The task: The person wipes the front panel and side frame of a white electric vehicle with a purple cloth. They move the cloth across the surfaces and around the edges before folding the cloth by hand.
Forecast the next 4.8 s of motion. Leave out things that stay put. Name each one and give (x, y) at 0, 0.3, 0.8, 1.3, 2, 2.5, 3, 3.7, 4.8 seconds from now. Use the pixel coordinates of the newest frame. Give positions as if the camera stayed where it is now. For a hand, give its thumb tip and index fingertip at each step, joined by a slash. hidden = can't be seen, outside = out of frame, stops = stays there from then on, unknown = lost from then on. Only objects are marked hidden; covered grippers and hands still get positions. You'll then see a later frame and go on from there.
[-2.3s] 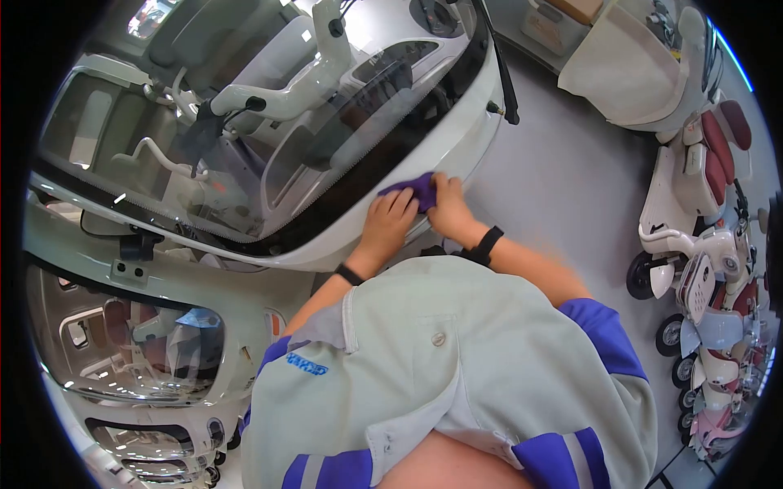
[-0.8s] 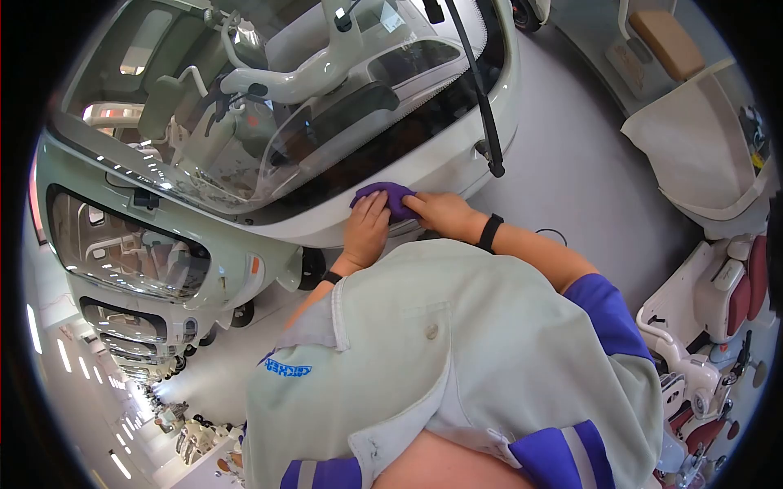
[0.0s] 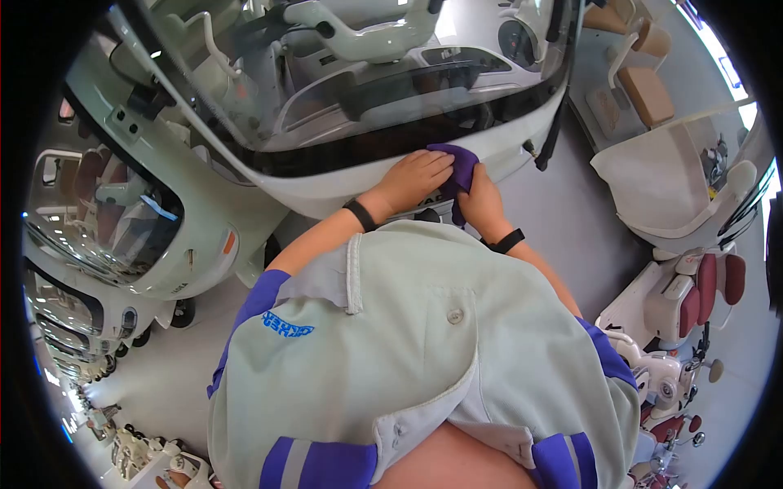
purple cloth: (458, 165) (386, 189) (287, 198) (312, 201) (256, 191) (189, 134) (193, 139) (137, 76) (198, 137)
left hand: (438, 181)/(450, 169) (364, 208)/(373, 199) (279, 211)/(274, 198) (308, 216)/(300, 199) (267, 204)/(254, 192) (201, 153)/(181, 131) (205, 157)/(186, 137) (144, 89)/(129, 71) (209, 160)/(204, 148)
right hand: (464, 190)/(473, 175) (398, 218)/(404, 201) (303, 223)/(301, 206) (329, 218)/(319, 202) (272, 204)/(250, 194) (199, 153)/(180, 133) (205, 155)/(186, 137) (142, 71)/(124, 62) (217, 154)/(196, 133)

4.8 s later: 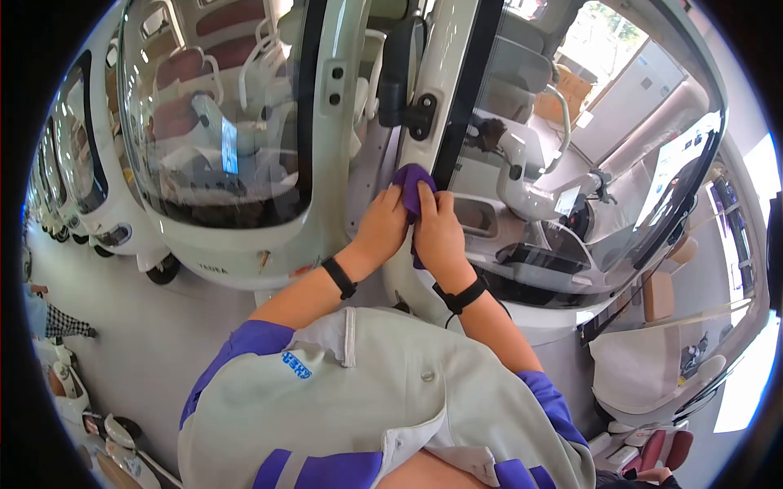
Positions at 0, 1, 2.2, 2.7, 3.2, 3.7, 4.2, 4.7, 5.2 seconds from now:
purple cloth: (414, 187) (297, 130) (294, 72) outside (306, 22) outside (294, 78) (289, 51) (302, 125)
left hand: (404, 214)/(410, 201) (287, 154)/(291, 135) (278, 85)/(289, 64) outside (280, 44)/(285, 34) outside (279, 90)/(284, 74) (275, 62)/(276, 47) (286, 142)/(293, 118)
right hand: (421, 219)/(421, 185) (315, 158)/(307, 126) (294, 98)/(310, 58) outside (316, 43)/(322, 5) outside (295, 107)/(310, 76) (299, 68)/(302, 37) (303, 147)/(309, 118)

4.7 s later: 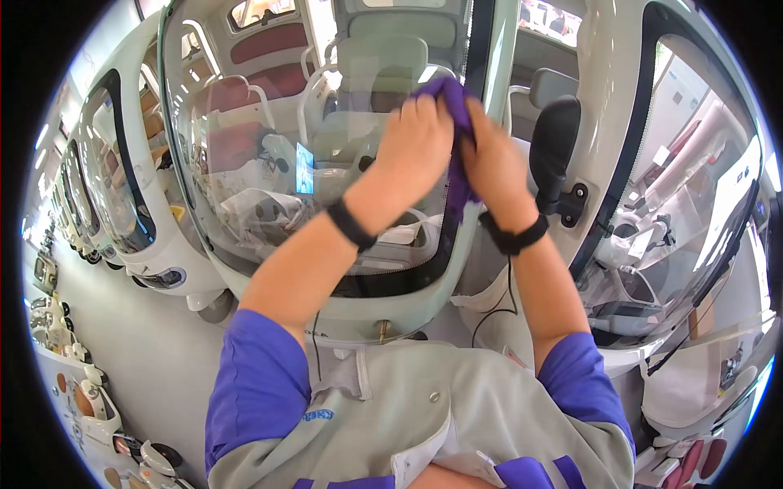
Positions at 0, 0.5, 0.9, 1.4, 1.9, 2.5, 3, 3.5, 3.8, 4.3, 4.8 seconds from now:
purple cloth: (454, 115) (457, 201) (428, 284) (423, 293) (411, 286) (379, 305) (355, 307) (285, 299) (319, 307) (297, 300) (338, 307)
left hand: (438, 127)/(437, 107) (439, 219)/(447, 192) (411, 303)/(418, 288) (403, 317)/(403, 313) (394, 309)/(402, 295) (370, 321)/(372, 313) (340, 316)/(338, 311) (272, 313)/(266, 295) (301, 320)/(302, 309) (282, 313)/(282, 294) (319, 325)/(323, 306)
right hand: (462, 137)/(468, 100) (455, 224)/(465, 194) (438, 299)/(432, 278) (435, 306)/(429, 285) (429, 300)/(422, 278) (400, 313)/(386, 299) (358, 320)/(350, 305) (285, 310)/(273, 296) (328, 325)/(318, 302) (305, 313)/(294, 300) (357, 323)/(346, 301)

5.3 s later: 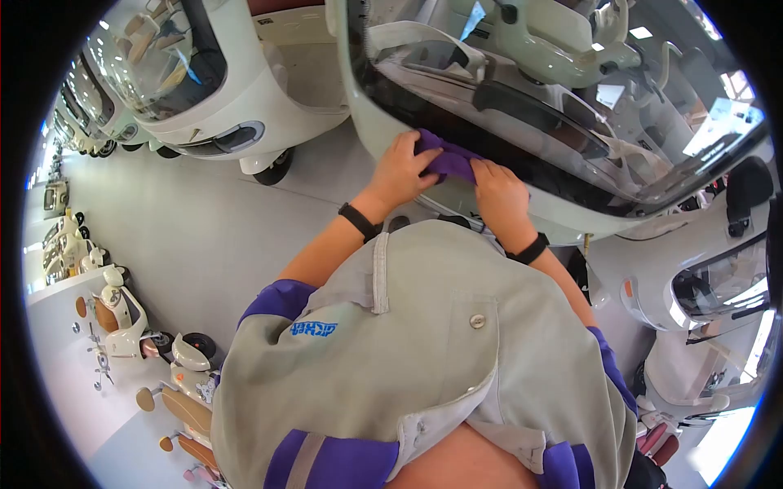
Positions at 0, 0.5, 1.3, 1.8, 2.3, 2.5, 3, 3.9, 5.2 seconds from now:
purple cloth: (453, 161) (395, 133) (554, 212) (452, 160) (350, 95) (338, 47) outside (374, 127) (556, 213)
left hand: (434, 175)/(439, 151) (385, 147)/(389, 122) (529, 227)/(548, 211) (431, 169)/(447, 153) (350, 106)/(347, 86) (338, 52)/(333, 34) outside (366, 140)/(368, 118) (529, 221)/(548, 205)
right hand: (480, 184)/(474, 161) (420, 162)/(408, 139) (570, 231)/(568, 208) (481, 186)/(471, 165) (371, 128)/(363, 101) (351, 91)/(350, 56) outside (394, 146)/(382, 125) (564, 223)/(565, 205)

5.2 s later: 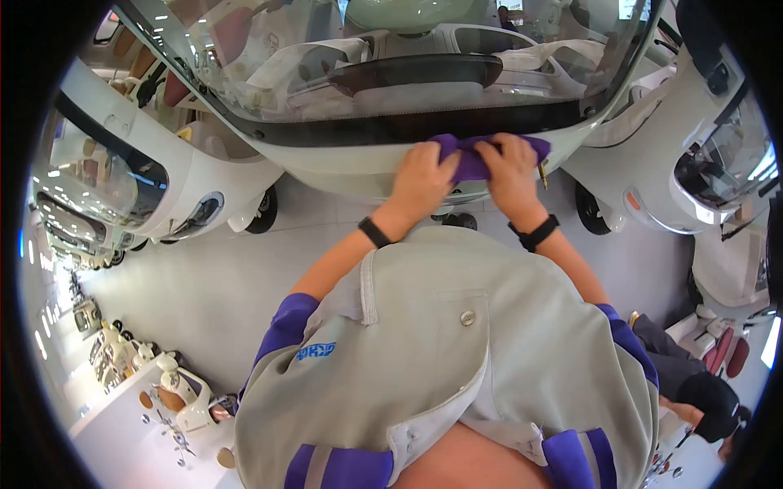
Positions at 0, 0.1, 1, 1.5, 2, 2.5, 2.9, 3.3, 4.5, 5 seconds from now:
purple cloth: (476, 156) (504, 157) (228, 199) (143, 184) (118, 140) (128, 145) (98, 145) (139, 202) (132, 227) (135, 223)
left hand: (451, 178)/(460, 153) (477, 176)/(490, 155) (222, 214)/(203, 198) (149, 204)/(141, 194) (133, 155)/(123, 153) (143, 168)/(131, 164) (112, 170)/(104, 163) (149, 216)/(143, 214) (154, 233)/(147, 233) (157, 234)/(149, 235)
right hand: (492, 163)/(480, 144) (521, 166)/(510, 143) (251, 194)/(232, 193) (152, 171)/(136, 173) (123, 151)/(109, 152) (126, 159)/(114, 162) (107, 148)/(91, 154) (144, 204)/(134, 209) (133, 243)/(132, 242) (138, 238)/(137, 241)

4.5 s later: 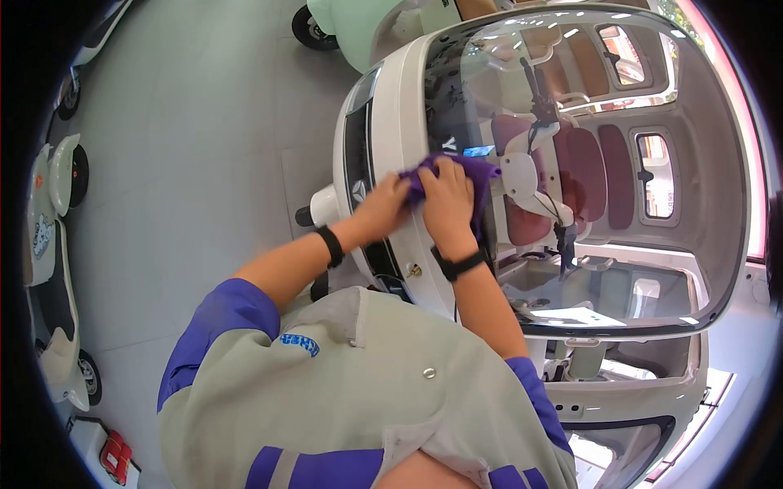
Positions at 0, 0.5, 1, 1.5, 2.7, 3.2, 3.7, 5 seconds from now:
purple cloth: (448, 178) (450, 190) (467, 222) (515, 334) (690, 338) (616, 340) (494, 322) (484, 326)
left hand: (405, 211)/(409, 185) (400, 213)/(405, 191) (414, 242)/(421, 218) (490, 338)/(500, 335) (682, 330)/(694, 337) (601, 337)/(618, 342) (477, 329)/(498, 325) (473, 336)/(487, 332)
right hand: (426, 185)/(425, 176) (426, 201)/(418, 183) (440, 239)/(439, 229) (506, 346)/(511, 341) (687, 343)/(693, 339) (593, 349)/(613, 347) (481, 339)/(496, 331) (467, 342)/(485, 331)

